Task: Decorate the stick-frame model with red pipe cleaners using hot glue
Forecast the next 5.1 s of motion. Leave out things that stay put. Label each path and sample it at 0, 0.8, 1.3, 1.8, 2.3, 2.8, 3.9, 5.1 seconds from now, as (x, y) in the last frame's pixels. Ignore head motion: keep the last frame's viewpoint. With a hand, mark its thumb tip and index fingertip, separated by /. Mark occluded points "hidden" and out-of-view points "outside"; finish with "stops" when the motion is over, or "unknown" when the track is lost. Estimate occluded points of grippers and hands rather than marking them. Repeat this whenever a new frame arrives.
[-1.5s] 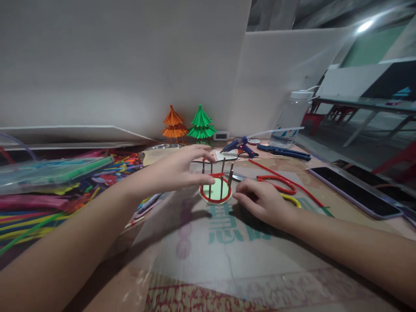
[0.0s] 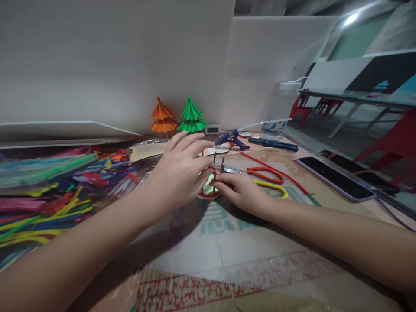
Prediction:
left hand: (210, 168)/(211, 170) (211, 168)/(211, 169) (203, 178)/(203, 168) (205, 176)/(206, 172) (204, 177)/(202, 176) (210, 176)/(212, 160) (206, 175)/(215, 170) (202, 172)/(206, 170)

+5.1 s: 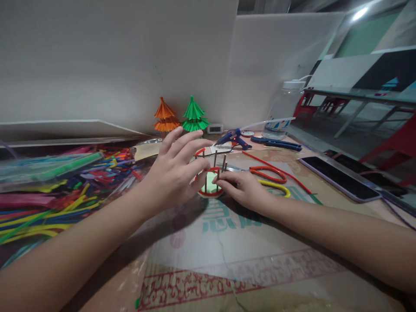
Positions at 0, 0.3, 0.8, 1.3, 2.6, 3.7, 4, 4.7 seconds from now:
left hand: (205, 170)/(208, 169) (203, 170)/(208, 171) (202, 169)/(213, 152) (203, 187)/(192, 156) (205, 184)/(203, 175) (204, 184)/(204, 183) (204, 184)/(201, 181) (200, 164)/(201, 172)
right hand: (217, 182)/(213, 186) (217, 183)/(214, 187) (219, 179)/(216, 182) (229, 163)/(230, 165) (217, 178)/(212, 175) (215, 180)/(212, 182) stops

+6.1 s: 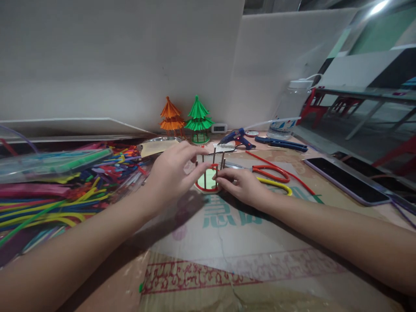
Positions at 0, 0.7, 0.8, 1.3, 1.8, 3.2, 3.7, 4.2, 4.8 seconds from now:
left hand: (208, 164)/(207, 157) (209, 168)/(215, 162) (209, 169)/(215, 165) (209, 171)/(217, 166) (206, 171)/(206, 164) (205, 163)/(210, 169) (208, 169)/(208, 168) (207, 169)/(206, 168) (207, 171)/(209, 164)

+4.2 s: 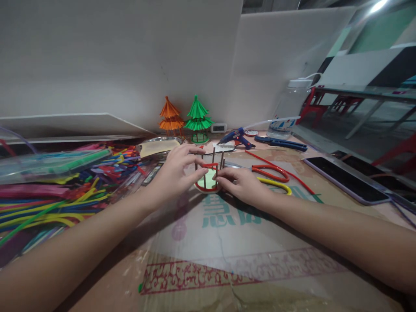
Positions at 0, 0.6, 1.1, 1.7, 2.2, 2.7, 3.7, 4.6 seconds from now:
left hand: (206, 169)/(206, 168) (206, 170)/(208, 163) (204, 172)/(207, 167) (198, 172)/(191, 149) (204, 178)/(198, 153) (199, 171)/(195, 153) (199, 172)/(197, 156) (204, 175)/(203, 179)
right hand: (216, 179)/(213, 180) (216, 179)/(214, 182) (217, 179)/(214, 182) (225, 171)/(224, 173) (221, 169)/(219, 170) (220, 172)/(218, 175) (224, 166)/(220, 169) (221, 172)/(218, 172)

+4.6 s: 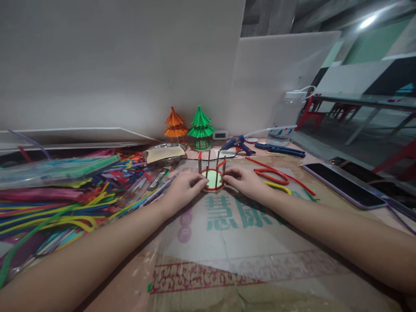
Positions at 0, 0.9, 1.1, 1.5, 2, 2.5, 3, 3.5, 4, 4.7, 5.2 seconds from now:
left hand: (207, 180)/(207, 184) (207, 180)/(206, 184) (200, 172)/(198, 176) (201, 176)/(201, 177) (209, 184)/(209, 185) (201, 174)/(207, 167) (204, 174)/(214, 165) (203, 175)/(214, 166) (205, 178)/(215, 166) (204, 178)/(216, 168) (205, 174)/(211, 161)
right hand: (223, 177)/(221, 177) (224, 176)/(222, 177) (224, 175)/(223, 176) (229, 171)/(228, 173) (220, 180)/(217, 185) (223, 179)/(222, 185) (222, 179)/(221, 184) (222, 179)/(221, 183) (222, 179)/(221, 185) (223, 177)/(223, 183) (226, 174)/(225, 181)

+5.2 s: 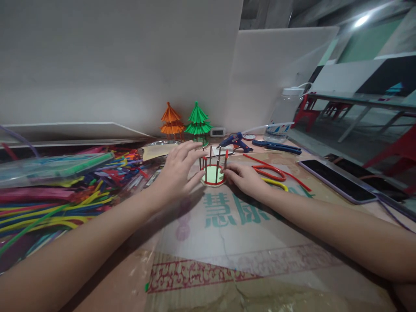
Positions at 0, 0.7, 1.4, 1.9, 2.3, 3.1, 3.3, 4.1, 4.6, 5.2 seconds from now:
red pipe cleaner ring: hidden hidden hidden hidden hidden (228, 146) (214, 137) (208, 159) stops
left hand: (203, 171)/(209, 158) (205, 177)/(205, 176) (205, 179)/(206, 178) (201, 175)/(201, 176) (196, 177)/(199, 176) (186, 152)/(191, 152) (200, 162)/(208, 151) (207, 167)/(211, 161) (204, 159)/(205, 162) (205, 160)/(207, 163)
right hand: (224, 171)/(223, 178) (228, 168)/(228, 163) (225, 176)/(216, 161) (236, 161)/(229, 154) (263, 154)/(260, 156) (241, 143)/(240, 145) (229, 136)/(225, 139) (227, 156)/(218, 158) (220, 157)/(211, 160) (221, 159)/(214, 162)

